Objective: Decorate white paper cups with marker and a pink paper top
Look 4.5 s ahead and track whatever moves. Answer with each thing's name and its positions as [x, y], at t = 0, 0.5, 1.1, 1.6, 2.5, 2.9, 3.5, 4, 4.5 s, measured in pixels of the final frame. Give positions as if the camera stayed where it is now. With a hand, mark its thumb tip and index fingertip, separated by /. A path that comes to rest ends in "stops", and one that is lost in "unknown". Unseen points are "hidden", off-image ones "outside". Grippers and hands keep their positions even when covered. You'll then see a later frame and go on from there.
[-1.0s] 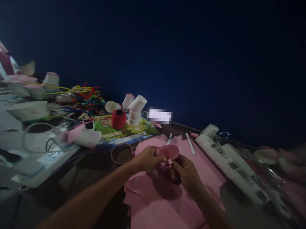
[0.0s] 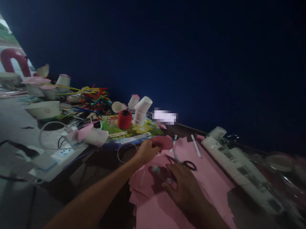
pink paper circle: [162, 142] [161, 140] [165, 143] [164, 140] [157, 134] [158, 134] [157, 135] [153, 132] [154, 134]
glue stick: [164, 176] [170, 168] [176, 162] [184, 160] [165, 177] stops
left hand: [159, 148]/[163, 149] [157, 145]/[160, 144] [160, 145]/[158, 146] [157, 140]/[153, 144] [156, 136]/[154, 140] [157, 138]/[154, 142] [156, 135]/[154, 136] stops
right hand: [166, 182]/[166, 168] [171, 173]/[169, 169] [176, 168]/[177, 157] [186, 162]/[182, 157] [168, 177]/[166, 169] [184, 163]/[183, 158] [186, 176]/[182, 164] [187, 172]/[184, 163] [184, 175]/[182, 163]

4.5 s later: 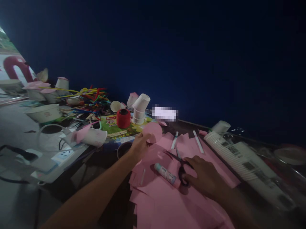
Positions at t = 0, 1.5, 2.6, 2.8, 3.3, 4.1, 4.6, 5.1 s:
pink paper circle: [153, 132] [155, 133] [159, 137] [160, 138] [160, 138] [158, 136] [162, 138] [172, 153]
black-handled scissors: [182, 162] [177, 166] [173, 163] [173, 163] [172, 162] [187, 154] [186, 155] [189, 154]
left hand: [154, 134]/[151, 134] [156, 135]/[152, 138] [160, 139]/[158, 143] [161, 140]/[158, 144] [160, 139]/[158, 147] [158, 138]/[156, 143] [161, 141]/[160, 145] [172, 153]/[169, 154]
right hand: [186, 172]/[183, 160] [177, 173]/[171, 168] unknown

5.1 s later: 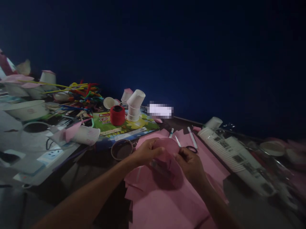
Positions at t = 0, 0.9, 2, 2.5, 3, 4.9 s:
pink paper circle: [167, 149] [169, 151] [172, 165] [172, 169] [173, 171] hidden
glue stick: [162, 170] [162, 170] [205, 140] [193, 149] [188, 159] [186, 159]
left hand: [167, 150]/[164, 150] [164, 155]/[168, 155] [163, 166]/[171, 147] [164, 166]/[172, 160] [168, 179]/[175, 170] unknown
right hand: [174, 153]/[176, 159] [173, 153]/[173, 155] [214, 139]/[203, 134] [199, 147]/[196, 143] [186, 153]/[184, 155] [183, 155]/[182, 156]

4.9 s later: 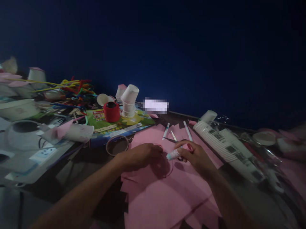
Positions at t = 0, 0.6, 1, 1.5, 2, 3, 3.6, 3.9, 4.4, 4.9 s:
glue stick: [179, 152] [176, 155] [173, 157] [176, 164] [174, 156] [177, 168] [179, 164] [174, 159] [173, 156] [193, 139]
right hand: [177, 148]/[176, 149] [173, 154]/[172, 152] [170, 159]/[168, 155] [174, 163]/[172, 162] [174, 155]/[171, 154] [177, 162]/[176, 163] [179, 159]/[177, 160] [174, 156]/[172, 156] [175, 154]/[173, 154] [201, 140]/[199, 135]

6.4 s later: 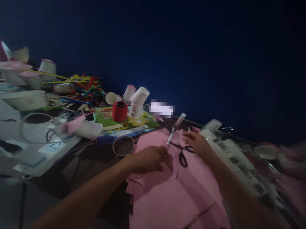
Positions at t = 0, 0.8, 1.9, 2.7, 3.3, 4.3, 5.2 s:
pink paper circle: [168, 168] [171, 154] [173, 145] [172, 146] [172, 147] [171, 148] [173, 147]
left hand: [164, 171]/[171, 163] [165, 154]/[168, 143] [170, 148]/[165, 149] [171, 150]/[167, 152] [168, 150]/[167, 152] [164, 154]/[167, 153] [169, 152]/[170, 152]
right hand: [183, 136]/[182, 134] [179, 152]/[179, 146] [179, 150]/[180, 155] [173, 150]/[172, 152] [172, 151]/[173, 155] [173, 152]/[174, 146] [171, 151]/[169, 150]

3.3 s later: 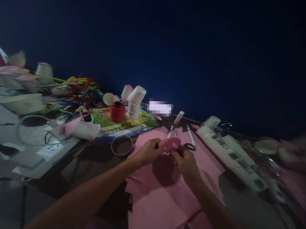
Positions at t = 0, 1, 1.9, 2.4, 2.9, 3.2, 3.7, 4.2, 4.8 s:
pink paper circle: [170, 144] [169, 146] [172, 144] [174, 147] [173, 148] [173, 147] [175, 149] [174, 145] [176, 151]
left hand: [166, 148]/[165, 150] [162, 152]/[166, 151] [167, 150]/[168, 150] [168, 154]/[168, 155] [169, 155]/[166, 157] [169, 154]/[165, 157] [168, 154]/[164, 157] [169, 150]/[163, 154] [169, 154]/[159, 155]
right hand: [170, 149]/[171, 153] [171, 150]/[172, 144] [169, 149]/[167, 149] [173, 150]/[170, 148] [173, 150]/[170, 146] [178, 146]/[177, 147] [181, 145]/[178, 144] [196, 142]/[178, 135] unknown

